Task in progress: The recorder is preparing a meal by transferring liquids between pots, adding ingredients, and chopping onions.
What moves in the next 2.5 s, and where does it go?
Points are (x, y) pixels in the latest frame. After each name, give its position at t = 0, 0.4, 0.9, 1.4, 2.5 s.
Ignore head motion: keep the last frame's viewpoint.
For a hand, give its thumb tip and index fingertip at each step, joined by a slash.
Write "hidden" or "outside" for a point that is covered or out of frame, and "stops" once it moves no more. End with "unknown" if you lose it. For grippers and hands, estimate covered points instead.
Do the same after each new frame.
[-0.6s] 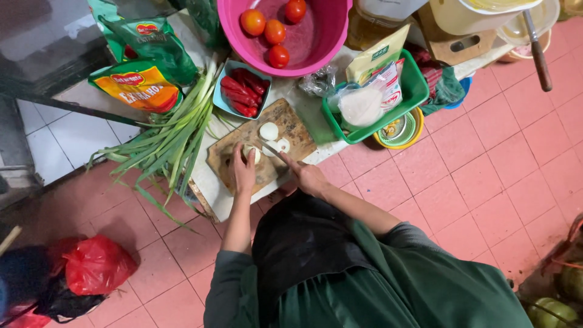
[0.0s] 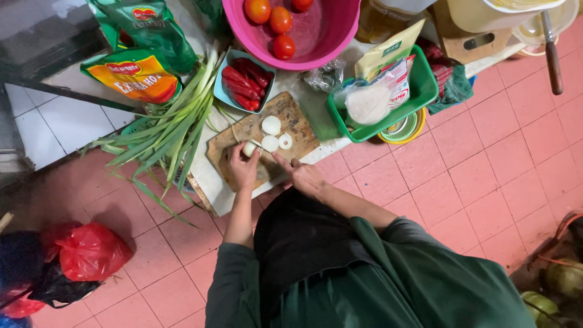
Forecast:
right hand: (285, 185)/(276, 152) (287, 174)/(271, 148) (290, 176)/(274, 154) (292, 176)/(279, 152) (297, 179)/(282, 156)

